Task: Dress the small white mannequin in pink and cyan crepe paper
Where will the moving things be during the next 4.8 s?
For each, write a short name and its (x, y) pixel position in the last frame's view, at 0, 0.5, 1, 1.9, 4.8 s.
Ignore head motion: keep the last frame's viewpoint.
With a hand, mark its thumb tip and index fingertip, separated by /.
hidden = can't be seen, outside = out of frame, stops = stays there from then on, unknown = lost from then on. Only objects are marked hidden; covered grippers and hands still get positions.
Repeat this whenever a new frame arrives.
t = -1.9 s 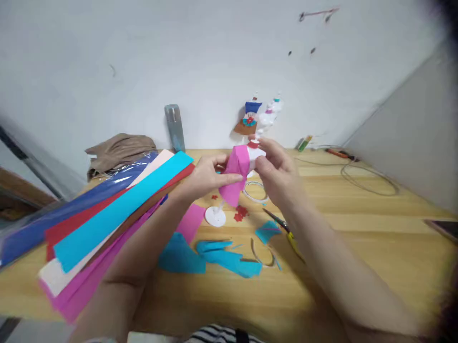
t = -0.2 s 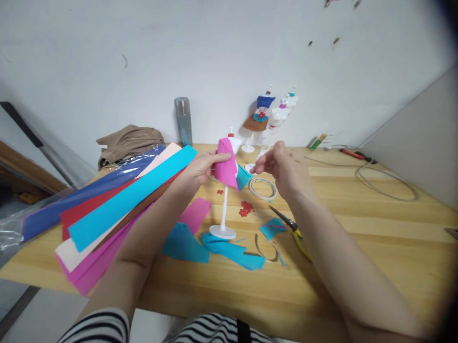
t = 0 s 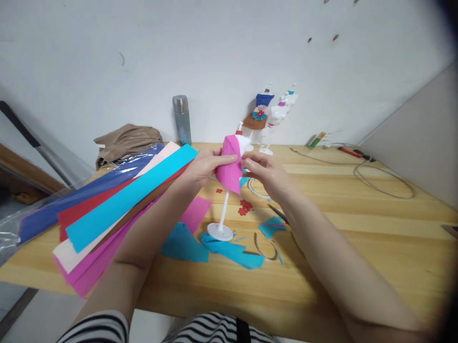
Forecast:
small white mannequin draped in pink crepe paper: (231, 166) (237, 165) (247, 167) (252, 168) (245, 208)
left hand: (241, 158)/(237, 158) (250, 164)/(247, 160) (256, 174)/(253, 167) (260, 177)/(255, 171) unknown
right hand: (241, 159)/(238, 161) (243, 161)/(238, 158) (256, 157)/(257, 137) (252, 158)/(259, 142) (253, 192)/(243, 177)

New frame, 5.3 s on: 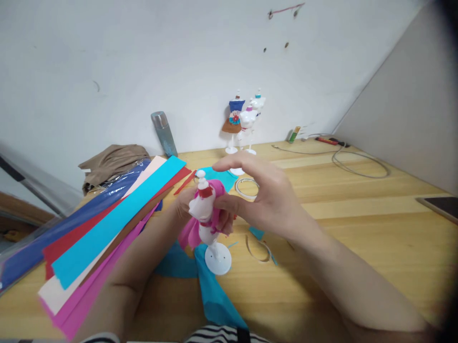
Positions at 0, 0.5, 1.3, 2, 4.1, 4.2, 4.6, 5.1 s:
small white mannequin draped in pink crepe paper: (207, 217) (212, 195) (220, 166) (207, 173) hidden (214, 193) (208, 191) (209, 184)
right hand: (207, 191)/(214, 182) (224, 176)/(215, 190) (214, 172)/(223, 159) (216, 173)/(215, 154) (221, 207)/(213, 165) (224, 209)/(215, 170) (222, 210)/(213, 177) (224, 198)/(221, 157)

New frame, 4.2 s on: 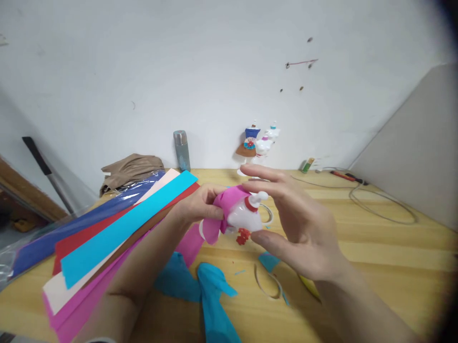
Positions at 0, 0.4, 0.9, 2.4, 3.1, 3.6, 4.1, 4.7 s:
small white mannequin draped in pink crepe paper: (230, 212) (227, 210) (228, 203) (234, 192) (236, 191) (226, 190) (211, 205) (215, 205)
left hand: (230, 219)/(234, 211) (227, 218)/(233, 216) (228, 210)/(231, 209) (244, 188)/(242, 172) (247, 192)/(244, 177) (227, 186)/(228, 176) (204, 198)/(229, 184) (207, 204)/(216, 207)
right hand: (243, 229)/(241, 191) (241, 230)/(239, 198) (243, 218)/(247, 181) (231, 196)/(235, 183) (237, 189)/(236, 185) (235, 187)/(241, 171) (230, 196)/(232, 197) (237, 193)/(227, 186)

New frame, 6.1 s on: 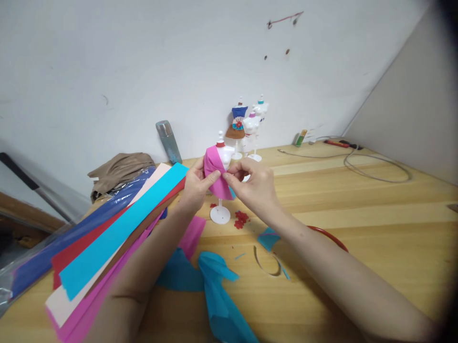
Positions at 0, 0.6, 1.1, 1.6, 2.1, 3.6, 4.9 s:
left hand: (222, 172)/(216, 157) (223, 171)/(218, 156) (224, 173)/(218, 159) (222, 173)/(217, 159) (223, 171)/(217, 160) (219, 165)/(214, 158) (215, 182)/(212, 188)
right hand: (225, 173)/(231, 178) (225, 177)/(232, 184) (227, 178)/(230, 184) (224, 179)/(228, 184) (229, 176)/(234, 178) (220, 176)/(230, 173) (213, 175)/(230, 177)

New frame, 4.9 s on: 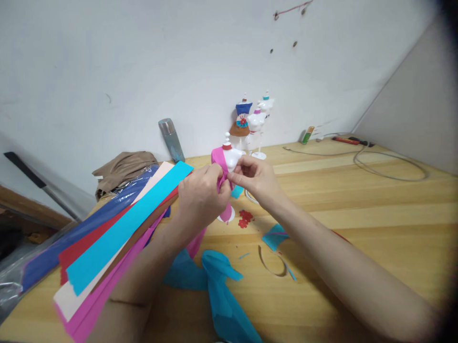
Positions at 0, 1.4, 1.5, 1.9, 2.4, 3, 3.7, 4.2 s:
left hand: (219, 180)/(216, 187) (225, 177)/(226, 166) (228, 179)/(230, 167) (221, 164)/(222, 162) (228, 166)/(225, 162) (229, 175)/(226, 165) (233, 177)/(229, 162) (233, 175)/(227, 163)
right hand: (218, 174)/(234, 175) (221, 174)/(234, 175) (221, 175)/(233, 176) (227, 171)/(237, 172) (230, 174)/(236, 173) (222, 179)/(231, 176) (220, 181)/(237, 180) (223, 174)/(239, 182)

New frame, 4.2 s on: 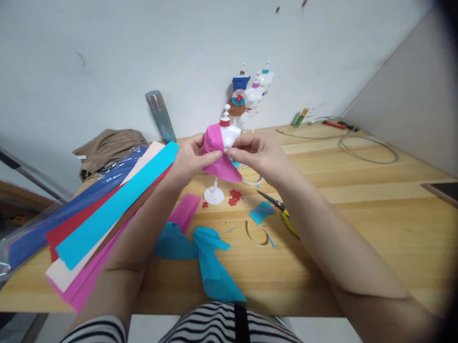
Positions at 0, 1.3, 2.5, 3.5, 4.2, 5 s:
small white mannequin draped in pink crepe paper: (220, 152) (199, 147) (193, 159) (193, 159) (197, 154) (199, 153)
long creased cyan crepe paper piece: (213, 265) (213, 265) (213, 268) (236, 214) (223, 234) (223, 234)
left hand: (225, 152)/(220, 141) (205, 143)/(201, 132) (145, 108)/(150, 113) (183, 154)/(181, 135) (206, 157)/(204, 148) (209, 156)/(206, 148)
right hand: (216, 149)/(231, 160) (219, 159)/(219, 161) (215, 238)/(194, 248) (244, 194)/(240, 207) (210, 160)/(223, 164) (207, 156)/(214, 160)

